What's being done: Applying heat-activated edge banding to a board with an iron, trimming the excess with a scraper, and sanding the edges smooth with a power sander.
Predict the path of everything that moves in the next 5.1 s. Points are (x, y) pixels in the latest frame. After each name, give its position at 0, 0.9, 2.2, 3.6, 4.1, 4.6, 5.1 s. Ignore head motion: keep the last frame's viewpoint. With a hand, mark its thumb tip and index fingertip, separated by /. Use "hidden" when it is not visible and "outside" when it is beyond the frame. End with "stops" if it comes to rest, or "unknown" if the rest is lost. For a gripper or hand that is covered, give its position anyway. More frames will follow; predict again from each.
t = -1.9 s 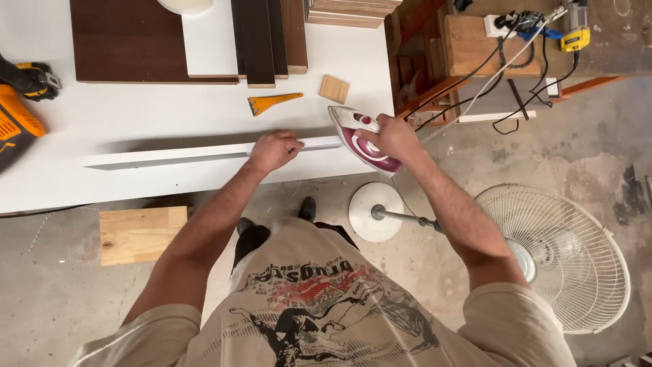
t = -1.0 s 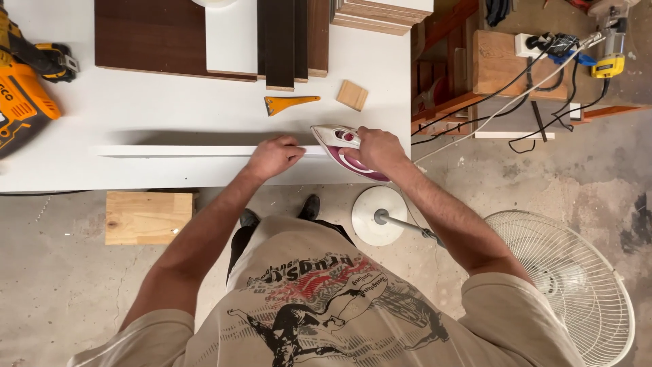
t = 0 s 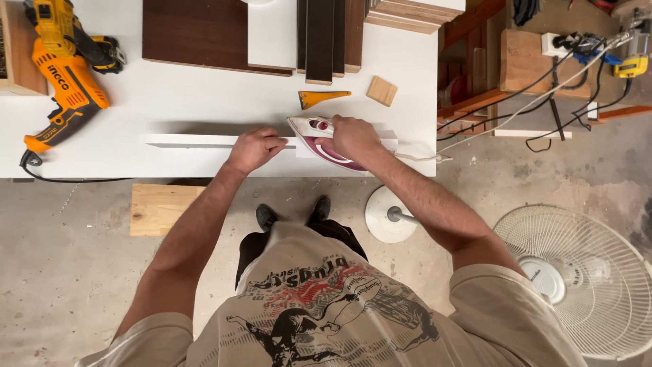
white and purple clothes iron: (326, 142) (406, 145) (331, 143) (239, 145) (282, 144) (276, 144) (230, 142)
white sheet of paper: (311, 150) (311, 150) (307, 144) (177, 155) stops
left hand: (284, 145)/(285, 145) (279, 144)/(283, 142) (299, 151)/(295, 152) (178, 143)/(180, 144) stops
right hand: (320, 143)/(339, 132) (401, 143)/(419, 135) (323, 141)/(346, 132) (228, 142)/(252, 130) (264, 144)/(295, 134) (262, 138)/(291, 129) (219, 137)/(242, 127)

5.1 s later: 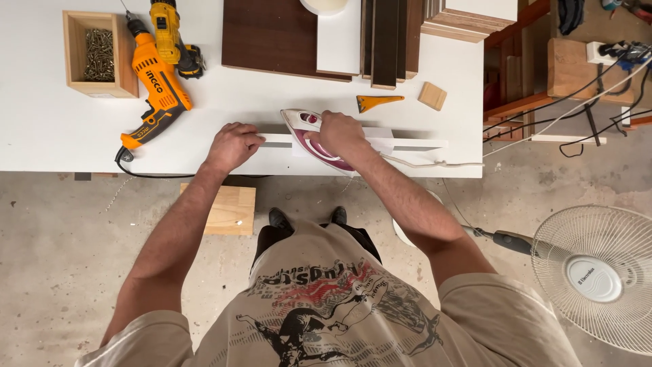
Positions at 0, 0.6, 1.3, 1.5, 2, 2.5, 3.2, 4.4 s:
white and purple clothes iron: (317, 140) (370, 141) (345, 142) (336, 142) (306, 140) (292, 141) (252, 140) (258, 140)
white sheet of paper: (373, 139) (373, 139) (311, 148) (301, 147) (264, 144) (314, 137) stops
left hand: (257, 142)/(258, 144) (275, 148)/(274, 148) (301, 146)/(296, 149) (294, 146)/(291, 148) (248, 142)/(246, 145) (217, 143)/(219, 132) (219, 141)/(222, 140) (218, 140)/(220, 137)
right hand: (309, 135)/(326, 126) (361, 136)/(384, 130) (335, 136)/(356, 128) (326, 135)/(348, 128) (296, 133)/(317, 126) (283, 135)/(303, 127) (242, 133)/(259, 125) (245, 136)/(262, 125)

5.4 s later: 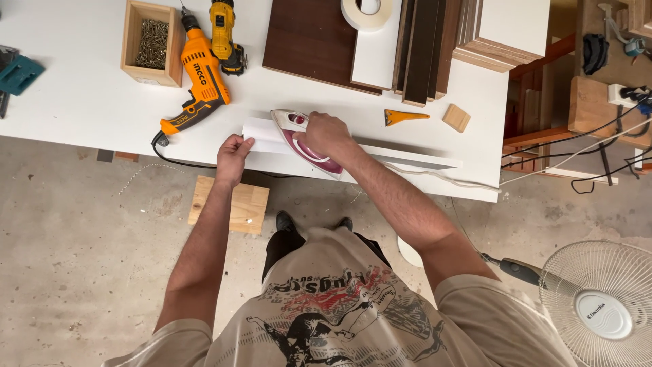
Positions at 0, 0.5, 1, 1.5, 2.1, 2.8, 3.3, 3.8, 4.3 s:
white and purple clothes iron: (306, 142) (272, 137) (254, 135) (254, 135) (256, 135) (286, 138) (337, 143) (311, 141) (370, 148)
white sheet of paper: (267, 136) (330, 137) (326, 136) (327, 137) (328, 139) (258, 139) (302, 141) (364, 143) (336, 144)
left hand: (251, 138)/(248, 146) (239, 138)/(241, 141) (252, 140)/(231, 128) (249, 141)/(232, 127) (250, 141)/(232, 128) (249, 140)/(249, 145) (291, 144)/(288, 147) (283, 145)/(284, 150) (320, 149)/(318, 154)
right hand: (299, 133)/(313, 127) (263, 130)/(278, 121) (243, 129)/(259, 121) (241, 129)/(258, 121) (241, 130)/(257, 121) (277, 131)/(292, 125) (331, 136)/(347, 129) (303, 133)/(317, 126) (364, 144)/(378, 136)

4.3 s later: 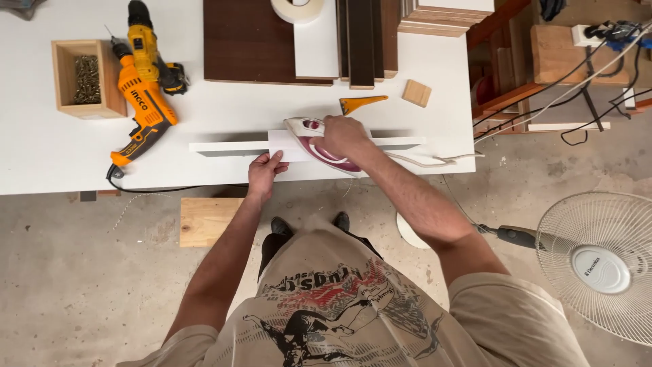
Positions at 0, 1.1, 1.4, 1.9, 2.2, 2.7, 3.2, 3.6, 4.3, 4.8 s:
white and purple clothes iron: (321, 144) (363, 142) (379, 141) (358, 143) (409, 141) (374, 144) (436, 142) (463, 145) (478, 65) (508, 76)
white sheet of paper: (289, 146) (316, 145) (322, 146) (316, 150) (345, 147) (338, 160) (367, 146) (373, 144) (384, 152) (437, 61)
left hand: (280, 153)/(280, 158) (306, 152)/(306, 160) (304, 153)/(303, 161) (312, 154)/(312, 162) (328, 153)/(327, 160) (327, 153)/(327, 159) (339, 152)/(339, 157) (339, 151)/(339, 156) (346, 164)/(346, 167) (428, 66)/(431, 51)
right hand: (312, 140)/(328, 130) (352, 140)/(365, 130) (364, 140)/(378, 130) (344, 140)/(353, 130) (393, 140)/(407, 129) (356, 143)/(367, 133) (419, 141)/(433, 131) (450, 143)/(461, 135) (465, 80)/(475, 82) (496, 88)/(504, 89)

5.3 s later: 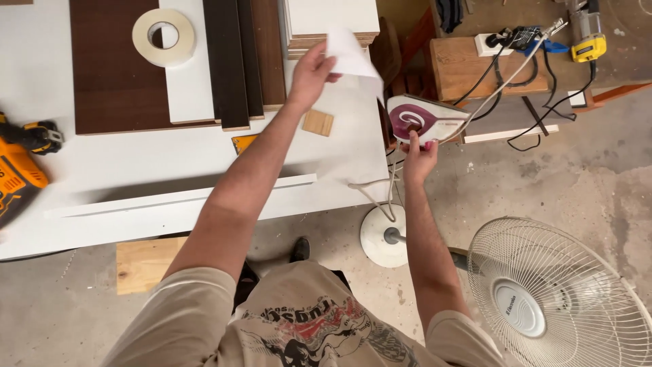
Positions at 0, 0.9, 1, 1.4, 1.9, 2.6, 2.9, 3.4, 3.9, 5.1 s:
white and purple clothes iron: (424, 120) (366, 95) stops
white sheet of paper: (351, 56) (315, 82) stops
small square wooden block: (318, 122) (318, 122) (318, 122) (319, 124) (308, 180) (159, 198) (95, 205) (47, 215) (146, 210) (274, 183)
long white board: (188, 197) (188, 197) (188, 197) (188, 197) (180, 197) (214, 187) (210, 189) (207, 189) (208, 189) (185, 195)
left hand: (334, 60)/(334, 43) (300, 151)/(296, 142) (274, 199)/(273, 198) (97, 226)/(79, 223) (104, 214)/(91, 211) (119, 210)/(106, 209) (119, 210)/(105, 211) (104, 208)/(102, 209) (115, 211)/(100, 211) (109, 210)/(98, 208)
right hand: (414, 132)/(419, 135) (353, 114)/(371, 111) (346, 133)/(356, 133) (316, 140)/(320, 118) (306, 197)/(306, 172) (159, 211)/(155, 182) (97, 219)/(92, 190) (51, 229)/(43, 197) (153, 218)/(149, 192) (275, 198)/(275, 172)

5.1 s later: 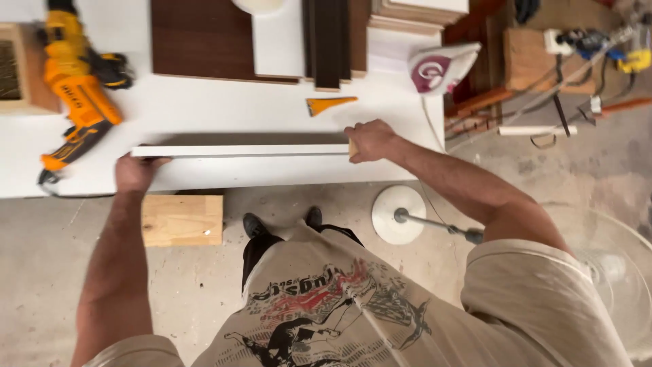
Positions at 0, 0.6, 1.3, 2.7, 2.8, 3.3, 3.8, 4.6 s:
small square wooden block: (352, 148) (162, 148) (237, 155) (396, 127) stops
long white board: (244, 151) (284, 145) (277, 149) (264, 150) (260, 154) (258, 157) (277, 153) (277, 153)
left hand: (171, 158)/(157, 154) (179, 156)/(161, 153) (173, 158)/(153, 156) (129, 147)/(134, 153) (122, 153)/(128, 158) (118, 154)/(124, 159) (10, 170)/(18, 174) outside
right hand: (351, 162)/(350, 137) (168, 158)/(160, 132) (242, 168)/(237, 143) (384, 141)/(379, 146) (380, 145)/(376, 151) (378, 147)/(374, 150) (254, 189)/(260, 187) (220, 183)/(233, 185)

